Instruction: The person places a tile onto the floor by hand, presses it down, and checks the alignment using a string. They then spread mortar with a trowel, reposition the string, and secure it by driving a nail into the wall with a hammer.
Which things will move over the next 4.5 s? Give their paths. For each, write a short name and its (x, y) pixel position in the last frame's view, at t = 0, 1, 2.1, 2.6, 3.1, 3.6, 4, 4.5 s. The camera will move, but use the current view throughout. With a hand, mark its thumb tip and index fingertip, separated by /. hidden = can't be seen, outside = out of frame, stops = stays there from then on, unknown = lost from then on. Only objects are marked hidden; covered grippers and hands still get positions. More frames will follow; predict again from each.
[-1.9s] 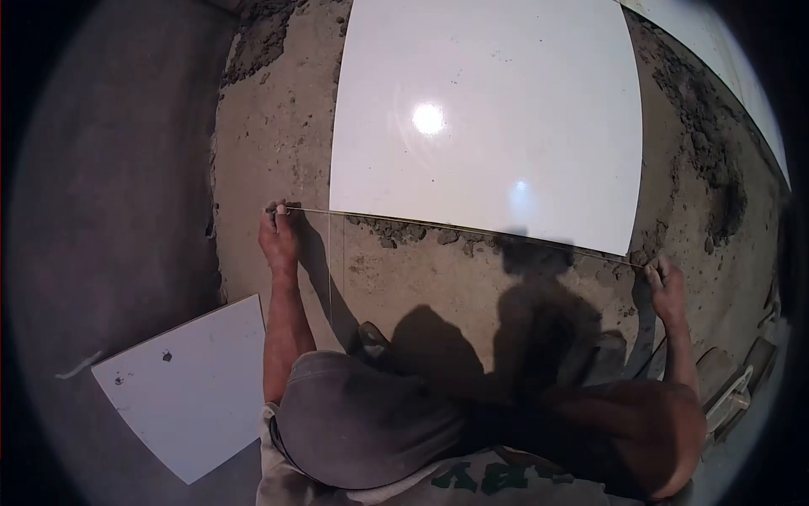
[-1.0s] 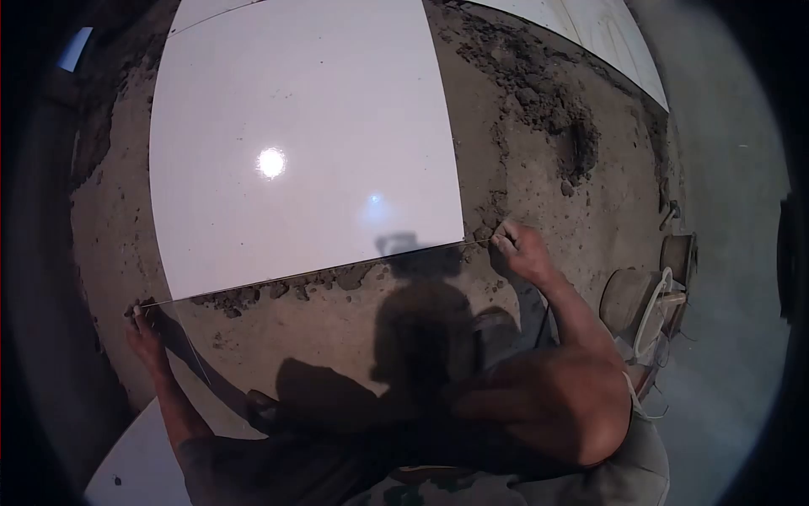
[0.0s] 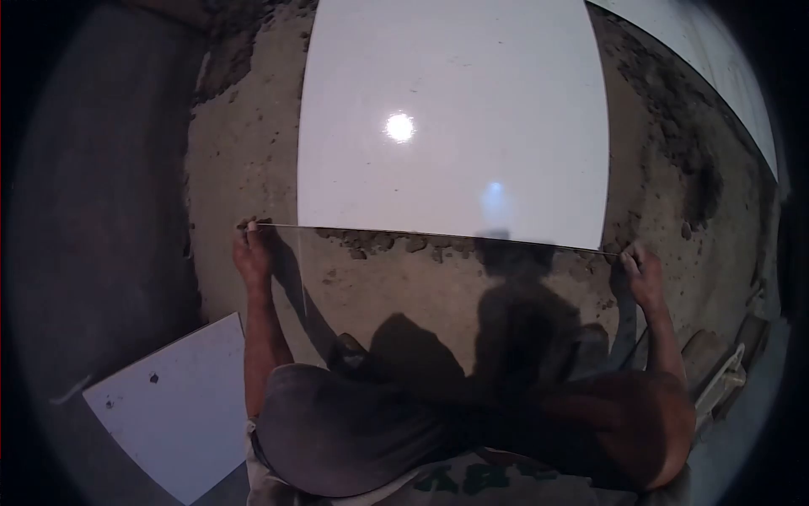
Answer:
thin guide string: (442, 235) (428, 235) (421, 235) (419, 234) (429, 235) (457, 236) stops
metal nail: (252, 225) (248, 223) (245, 223) (232, 226) stops
left hand: (250, 224)/(254, 220) (250, 222)/(252, 218) (245, 221)/(249, 219) (234, 223)/(238, 220) stops

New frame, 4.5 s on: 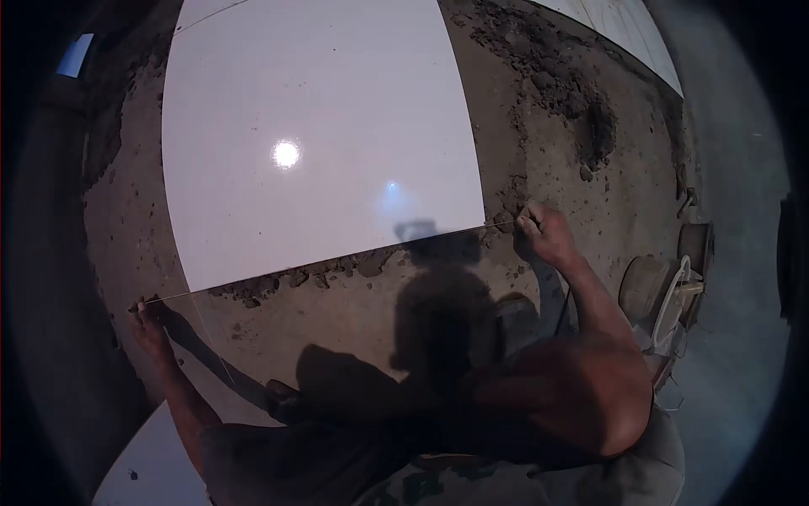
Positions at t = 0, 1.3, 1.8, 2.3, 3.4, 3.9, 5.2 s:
claw hammer: hidden hidden hidden hidden (191, 288) (153, 301) (121, 299)
thin guide string: (335, 258) (324, 260) (308, 265) (312, 258) (181, 291) hidden (170, 299)
right hand: (522, 221)/(531, 220) (522, 221)/(529, 220) (523, 221)/(533, 221) (475, 421)/(455, 380) (192, 371)/(208, 355) (148, 348)/(162, 331) (124, 368)/(135, 352)

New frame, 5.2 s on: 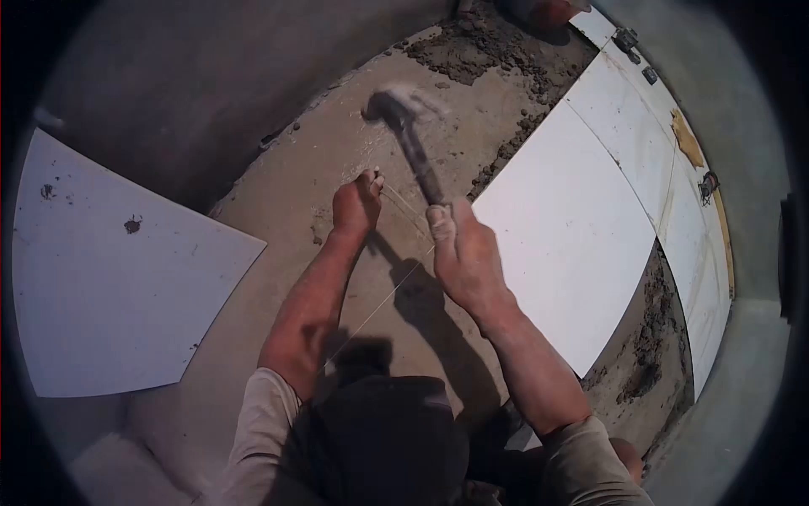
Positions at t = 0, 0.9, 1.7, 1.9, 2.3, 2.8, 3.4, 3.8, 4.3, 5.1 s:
claw hammer: (421, 164) (503, 391) (476, 406) (476, 407) (482, 416) stops
thin guide string: (411, 213) (500, 292) (499, 294) (499, 294) (505, 295) (518, 313) (522, 319) (514, 307) stops
right hand: (432, 215)/(447, 224) (526, 411)/(537, 403) (499, 410)/(509, 406) (508, 400)/(515, 398) (576, 375)/(579, 375) (579, 393)/(586, 387) (584, 392)/(588, 392) (590, 388)/(590, 393) (590, 392)/(591, 397) (590, 396)/(593, 401)

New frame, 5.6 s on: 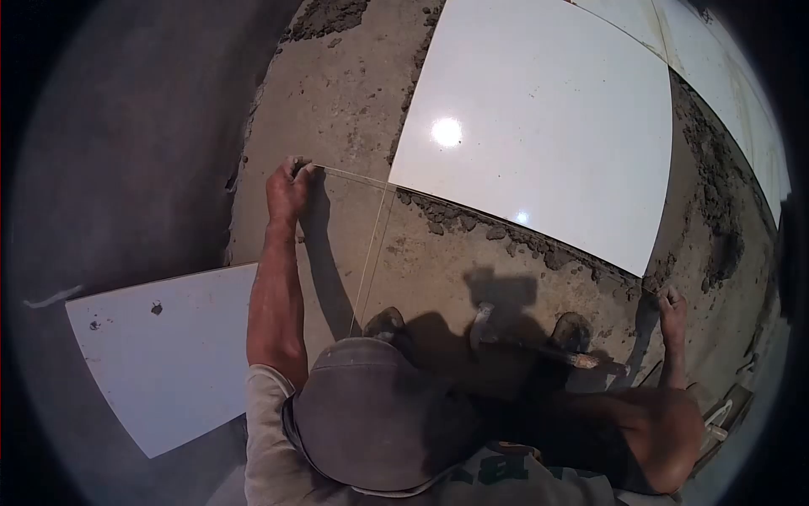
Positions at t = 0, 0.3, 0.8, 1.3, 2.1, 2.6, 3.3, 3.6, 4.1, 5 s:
thin guide string: (499, 219) (498, 217) (501, 218) (525, 228) (525, 228) (500, 221) (510, 227) (516, 229) (507, 225) (482, 215)
left hand: (310, 167)/(306, 162) (309, 165)/(305, 164) (313, 169)/(309, 162) (308, 168)/(304, 162) (312, 170)/(308, 168) (315, 174)/(312, 175) (318, 182)/(318, 184) (318, 184)/(320, 186) (319, 186)/(321, 187) (550, 271)/(558, 249)

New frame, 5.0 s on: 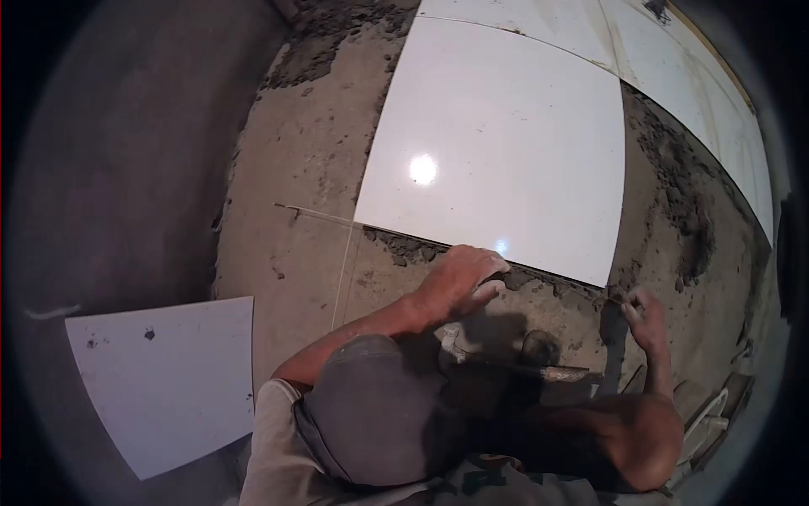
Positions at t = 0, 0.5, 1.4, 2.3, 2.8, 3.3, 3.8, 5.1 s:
claw hammer: (512, 367) (494, 361) (572, 434) (681, 457) (693, 445) (684, 478) (681, 499) hidden
left hand: (499, 289)/(505, 268) (454, 259)/(454, 247) (553, 338)/(535, 335) (762, 337)/(753, 338) (777, 307)/(770, 305) unknown
right hand: (627, 309)/(631, 304) (541, 343)/(545, 330) (576, 447)/(577, 449) (700, 480)/(694, 482) (715, 458)/(705, 463) (702, 494)/(692, 496) unknown

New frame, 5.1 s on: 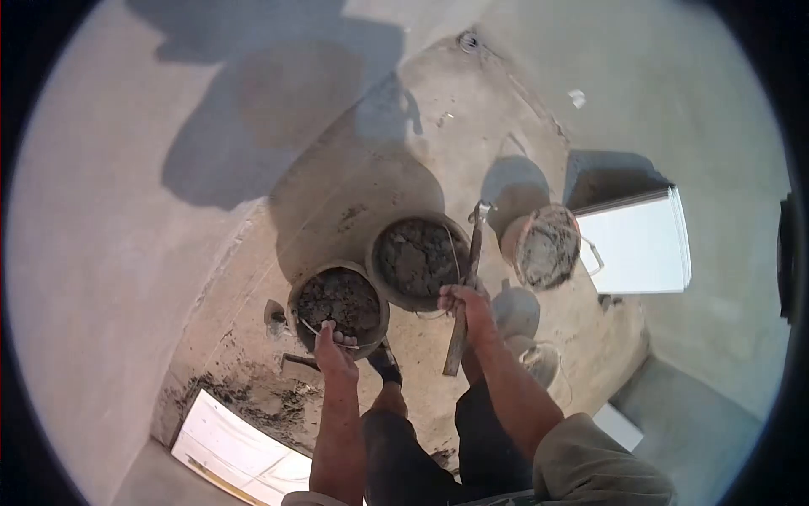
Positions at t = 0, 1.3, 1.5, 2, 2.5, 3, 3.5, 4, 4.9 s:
claw hammer: (468, 285) (556, 129) (543, 128) (371, 285) (330, 284) hidden hidden hidden hidden
dark bucket of mortar: (339, 309) (454, 209) (455, 214) (455, 214) hidden hidden hidden hidden hidden
dark bucket of mortar: (418, 259) (510, 143) (512, 143) (512, 143) hidden hidden hidden hidden hidden
left hand: (321, 323)/(331, 324) (482, 205)/(487, 214) (454, 231)/(441, 236) (348, 352)/(347, 349) (326, 445)/(328, 442) (300, 418)/(302, 415) (304, 426)/(303, 426) (299, 415)/(304, 415) (240, 346)/(239, 349)
right hand: (456, 288)/(449, 283) (552, 132)/(547, 133) (546, 140)/(549, 124) (393, 288)/(393, 277) (326, 282)/(323, 273) (209, 338)/(209, 334) (216, 321)/(216, 320) (201, 306)/(199, 304) (214, 278)/(206, 274)

